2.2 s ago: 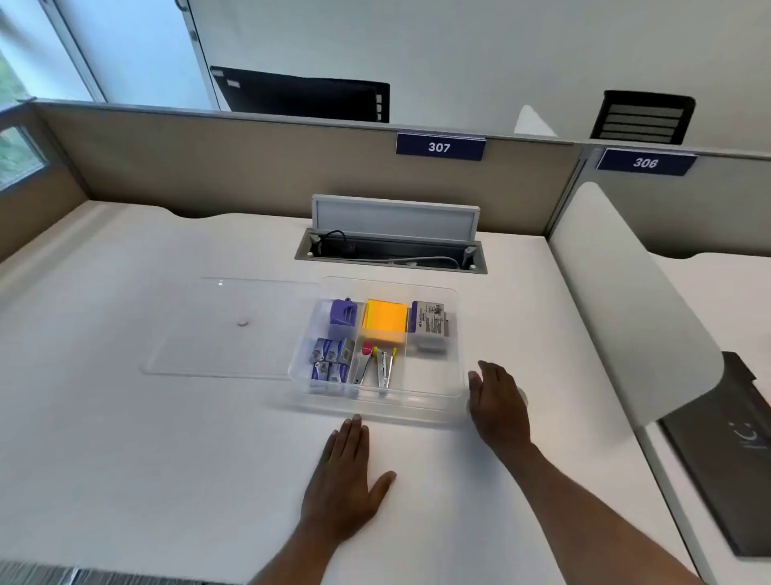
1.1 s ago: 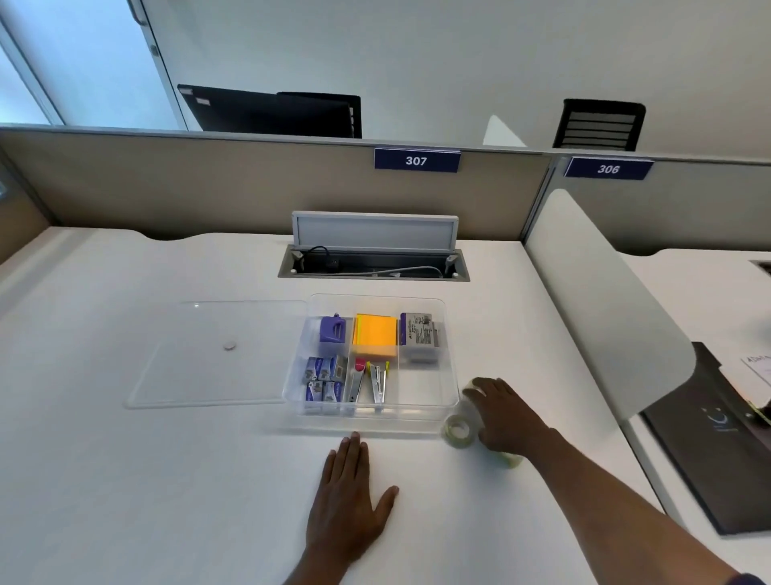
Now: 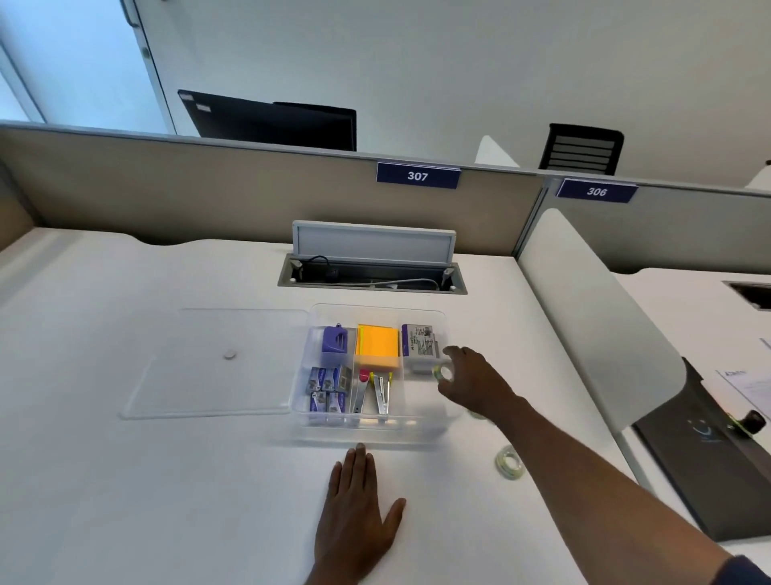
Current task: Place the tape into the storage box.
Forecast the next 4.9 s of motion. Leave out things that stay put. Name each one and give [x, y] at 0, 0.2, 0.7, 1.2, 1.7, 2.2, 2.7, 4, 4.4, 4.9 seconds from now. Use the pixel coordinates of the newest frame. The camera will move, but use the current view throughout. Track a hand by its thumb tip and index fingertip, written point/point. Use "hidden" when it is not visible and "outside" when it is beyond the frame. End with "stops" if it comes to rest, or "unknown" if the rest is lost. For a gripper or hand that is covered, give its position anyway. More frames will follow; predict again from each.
small clear tape roll: [445, 373] [426, 381] [419, 385] [413, 388] stops
small clear tape roll: hidden [501, 403] [501, 403] [498, 393] [495, 384] [493, 375] [424, 389] [433, 391] stops
small clear tape roll: [477, 414] [477, 414] [477, 414] [477, 414] [477, 414] [477, 414] hidden [475, 410] [487, 387] [423, 394]
left hand: [399, 512]/[365, 475] [400, 512]/[367, 474] [398, 496]/[366, 464] [398, 507]/[365, 462] stops
right hand: [444, 380]/[448, 357] [425, 387]/[432, 377] [410, 386]/[415, 377] [473, 366]/[476, 356] [493, 412]/[493, 394] [489, 391]/[494, 370] [426, 397]/[421, 374] [471, 422]/[474, 402] [489, 400]/[489, 380] [427, 405]/[415, 384]

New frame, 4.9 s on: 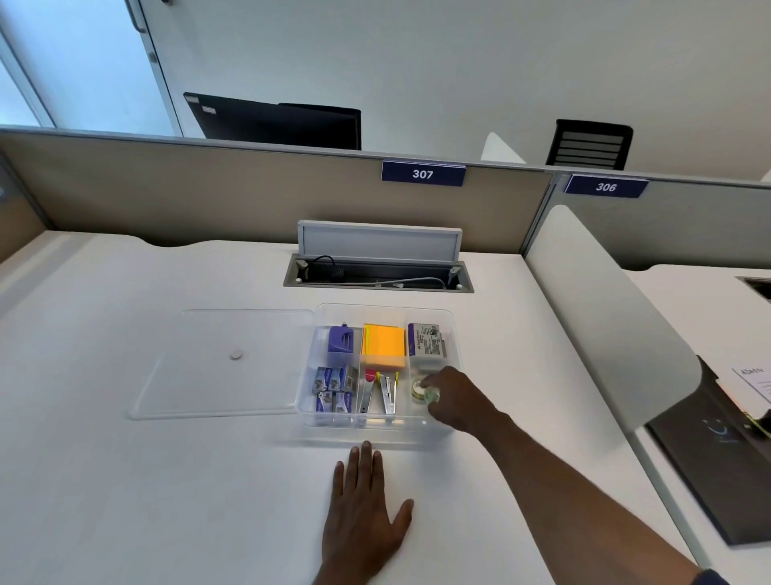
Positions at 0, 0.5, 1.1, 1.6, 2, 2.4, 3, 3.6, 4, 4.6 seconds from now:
small clear tape roll: [430, 394] [422, 409] stops
small clear tape roll: [518, 465] [518, 465] [518, 465] [513, 451] [500, 391] [442, 392] [443, 409] hidden hidden hidden
right hand: [434, 405]/[423, 384] [441, 388]/[429, 376] [495, 421]/[508, 423] [516, 455]/[505, 439] [496, 398]/[493, 381] [446, 404]/[436, 381] [459, 379]/[452, 364] [427, 383]/[430, 367] [430, 386]/[429, 375] [423, 381]/[423, 365]

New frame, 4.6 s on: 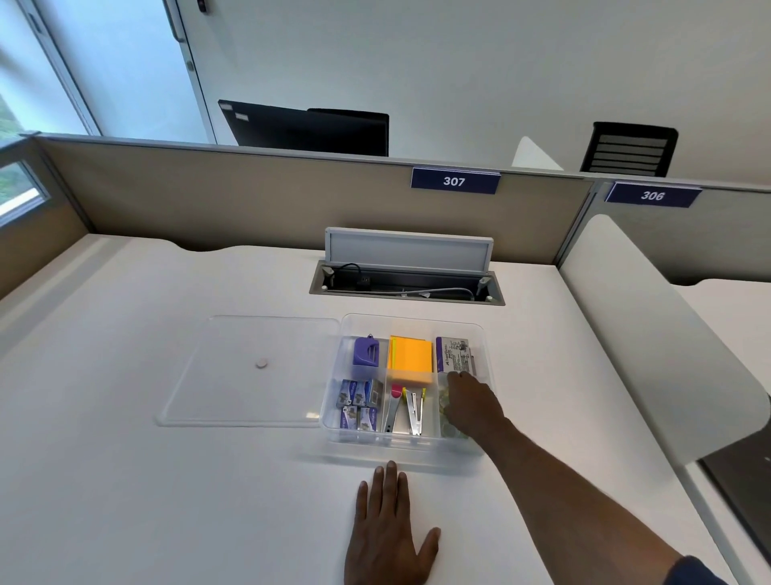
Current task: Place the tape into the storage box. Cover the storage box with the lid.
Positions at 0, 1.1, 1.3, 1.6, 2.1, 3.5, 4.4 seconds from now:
left hand: [435, 542]/[398, 492] [435, 539]/[398, 489] [433, 539]/[397, 489] [432, 525]/[396, 490] [433, 533]/[399, 491] [436, 540]/[400, 491] [434, 540]/[398, 493]
right hand: [452, 400]/[452, 383] [446, 397]/[449, 387] [451, 397]/[457, 381] [454, 400]/[467, 389] [458, 426]/[461, 411] [454, 413]/[460, 406] [451, 381]/[458, 367]

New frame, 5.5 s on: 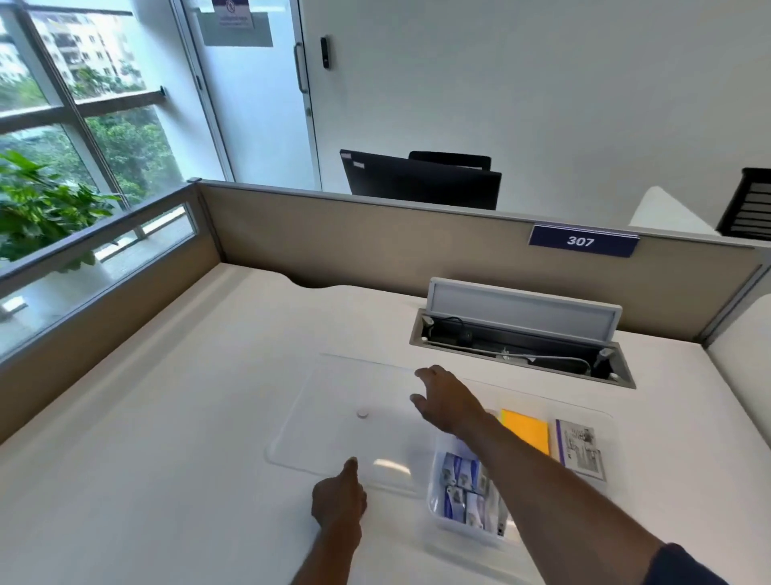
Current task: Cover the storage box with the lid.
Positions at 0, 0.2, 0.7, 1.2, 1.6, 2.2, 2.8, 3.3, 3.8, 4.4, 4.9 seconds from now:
clear plastic lid: [360, 417] [362, 415] [362, 416] [359, 415] [349, 414] [369, 320] [442, 344] [515, 403] [543, 465] [531, 463] [526, 463]
left hand: [358, 459]/[364, 489] [349, 454]/[350, 478] [344, 472]/[343, 476] [326, 462]/[336, 468] [299, 425]/[301, 419] [338, 315]/[341, 310] [452, 390]/[468, 371] [438, 384]/[396, 377] [458, 432]/[454, 428] [441, 440]/[450, 446] [440, 439]/[435, 425]
right hand: [414, 394]/[418, 373] [396, 386]/[404, 369] [395, 378]/[396, 372] [387, 377]/[389, 366] [386, 363]/[390, 352] [412, 272]/[394, 304] [536, 294]/[506, 308] [596, 392]/[591, 369] [651, 457]/[646, 458] [633, 454]/[629, 448] [622, 442]/[616, 440]

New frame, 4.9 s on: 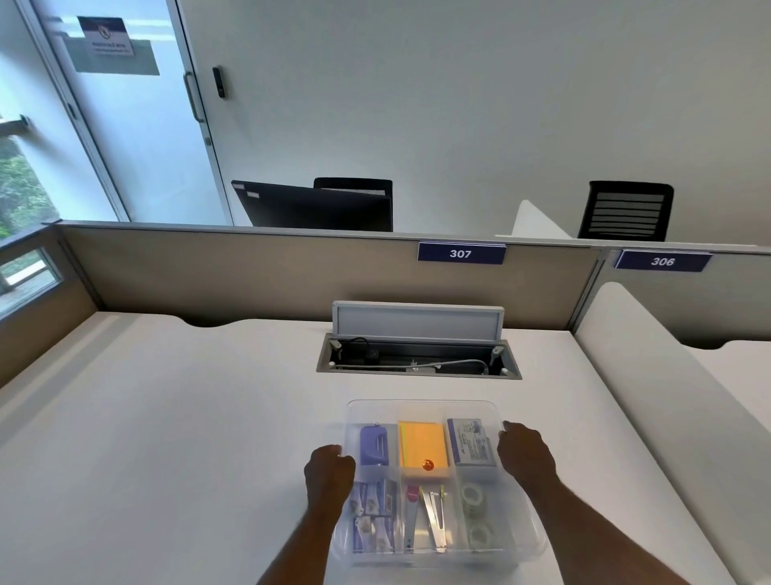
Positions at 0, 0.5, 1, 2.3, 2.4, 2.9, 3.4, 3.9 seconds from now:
left hand: [341, 466]/[338, 452] [341, 464]/[338, 500] [334, 482]/[329, 530] [338, 490]/[342, 500] [342, 479]/[342, 489] [352, 410]/[344, 431] [355, 408]/[344, 424] [340, 437]/[339, 476]
right hand: [505, 431]/[502, 431] [505, 437]/[507, 436] [513, 478]/[517, 511] [514, 478]/[514, 459] [514, 476]/[514, 458] [500, 422]/[499, 410] [497, 413]/[489, 412] [504, 440]/[511, 473]

